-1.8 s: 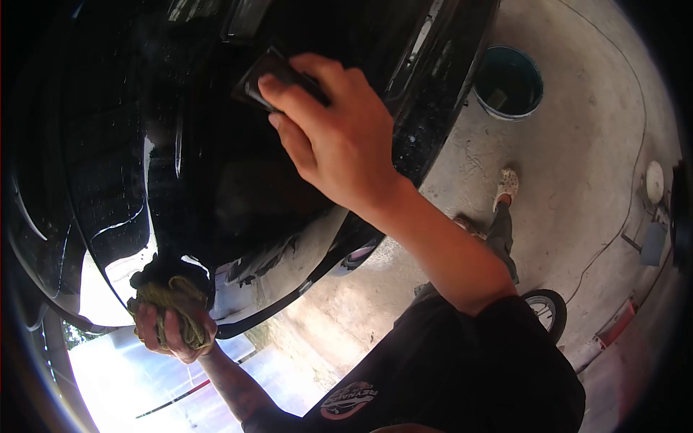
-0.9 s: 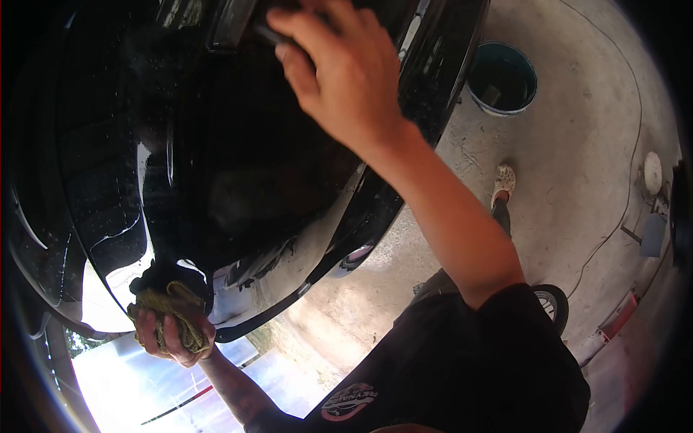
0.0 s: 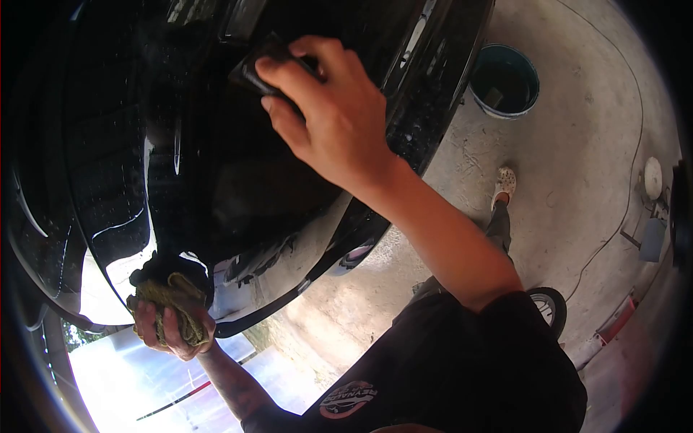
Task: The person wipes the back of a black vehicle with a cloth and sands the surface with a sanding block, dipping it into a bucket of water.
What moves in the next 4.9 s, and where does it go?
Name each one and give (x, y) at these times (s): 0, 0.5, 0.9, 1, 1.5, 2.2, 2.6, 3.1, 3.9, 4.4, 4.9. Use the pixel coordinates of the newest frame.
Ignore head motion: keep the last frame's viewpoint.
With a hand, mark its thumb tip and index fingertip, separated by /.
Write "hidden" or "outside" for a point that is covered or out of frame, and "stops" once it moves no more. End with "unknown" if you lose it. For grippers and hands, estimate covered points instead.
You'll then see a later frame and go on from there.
black sanding block: (267, 69) (259, 127) (259, 153) (252, 133) (274, 149) (260, 146) (253, 106) (259, 97) (281, 53) (294, 15) (299, 20)
right hand: (276, 108)/(263, 86) (271, 156)/(247, 132) (269, 176)/(245, 160) (267, 169)/(243, 154) (281, 175)/(257, 161) (271, 173)/(248, 153) (265, 148)/(249, 128) (267, 133)/(253, 108) (288, 87)/(280, 63) (302, 46)/(296, 17) (302, 47)/(300, 12)

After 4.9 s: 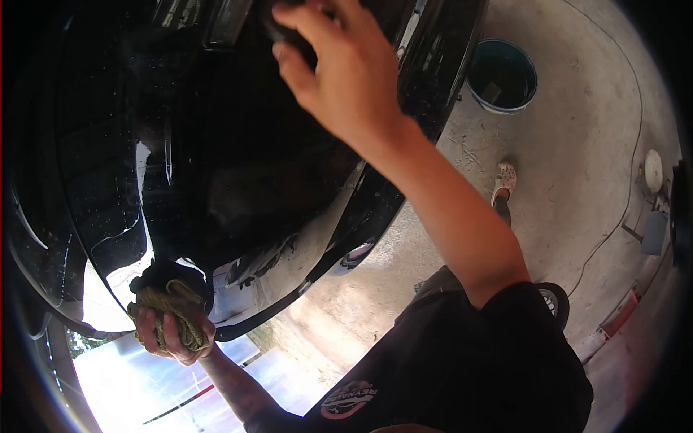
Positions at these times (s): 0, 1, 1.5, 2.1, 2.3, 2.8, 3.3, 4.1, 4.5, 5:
black sanding block: (285, 22) (250, 88) (249, 101) (272, 152) (250, 147) (247, 144) (253, 79) (292, 100) (294, 121) (283, 113)
yellow-green cloth: (172, 309) (168, 308) (169, 308) (169, 308) (171, 309) (169, 310) (170, 308) (143, 289) (85, 89) (71, 109)
left hand: (189, 312)/(160, 312) (190, 312)/(161, 312) (187, 311)/(161, 312) (187, 310)/(161, 311) (187, 310)/(161, 311) (186, 310)/(164, 312) (187, 310)/(162, 313) (164, 267)/(139, 261) (97, 104)/(101, 53) (100, 104)/(93, 51)
right hand: (290, 49)/(286, 14) (265, 120)/(248, 97) (269, 138)/(246, 117) (283, 178)/(259, 167) (267, 177)/(239, 165) (259, 172)/(238, 153) (263, 118)/(250, 87) (299, 128)/(291, 99) (294, 146)/(292, 115) (285, 140)/(283, 108)

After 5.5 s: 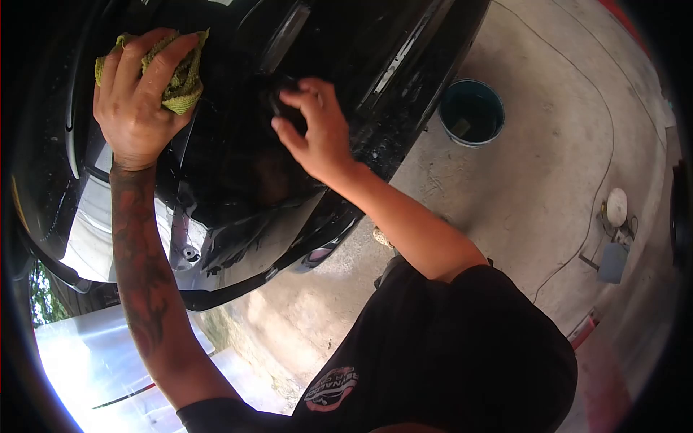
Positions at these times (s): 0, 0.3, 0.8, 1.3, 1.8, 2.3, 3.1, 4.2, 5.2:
black sanding block: (284, 97) (278, 133) (284, 97) (294, 97) (306, 85) (311, 73) (323, 89) (331, 98) (321, 106)
right hand: (278, 130)/(285, 104) (273, 152)/(277, 127) (279, 124)/(285, 98) (291, 123)/(297, 98) (307, 109)/(310, 88) (307, 94)/(311, 73) (321, 107)/(323, 86) (327, 113)/(328, 94) (320, 125)/(321, 105)

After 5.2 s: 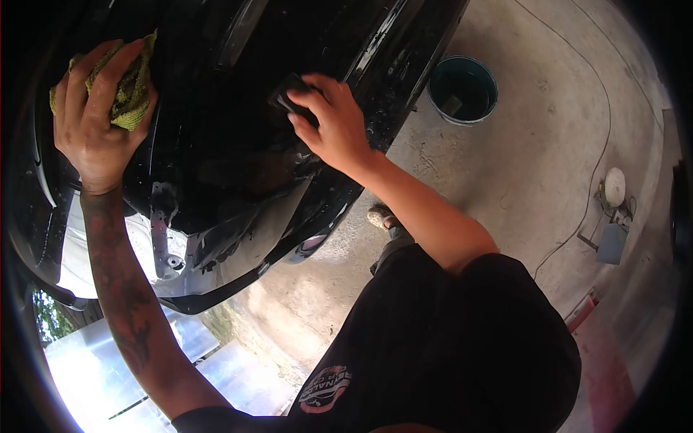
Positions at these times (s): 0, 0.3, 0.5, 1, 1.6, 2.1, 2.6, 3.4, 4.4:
black sanding block: (293, 95) (275, 71) (271, 64) (265, 95) (252, 86) (255, 117) (252, 138) (240, 135) (266, 51)
right hand: (294, 116)/(293, 94) (276, 93)/(272, 70) (272, 89)/(269, 66) (272, 118)/(265, 96) (264, 115)/(256, 93) (267, 143)/(257, 126) (258, 160)/(246, 148) (244, 156)/(239, 133) (265, 79)/(265, 55)

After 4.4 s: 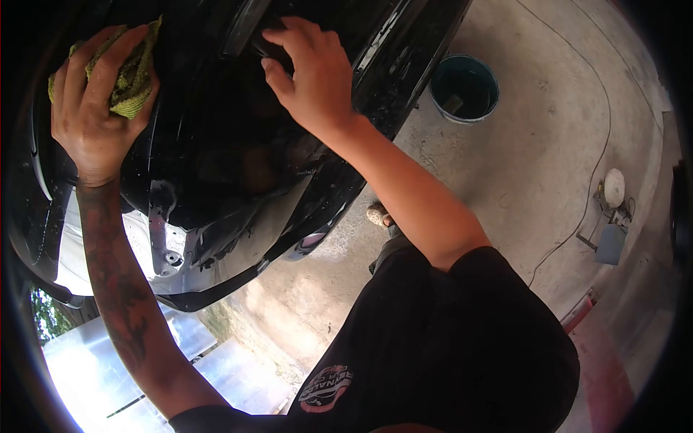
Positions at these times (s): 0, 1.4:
black sanding block: (272, 42) (286, 27)
right hand: (270, 71)/(271, 46) (288, 55)/(287, 32)

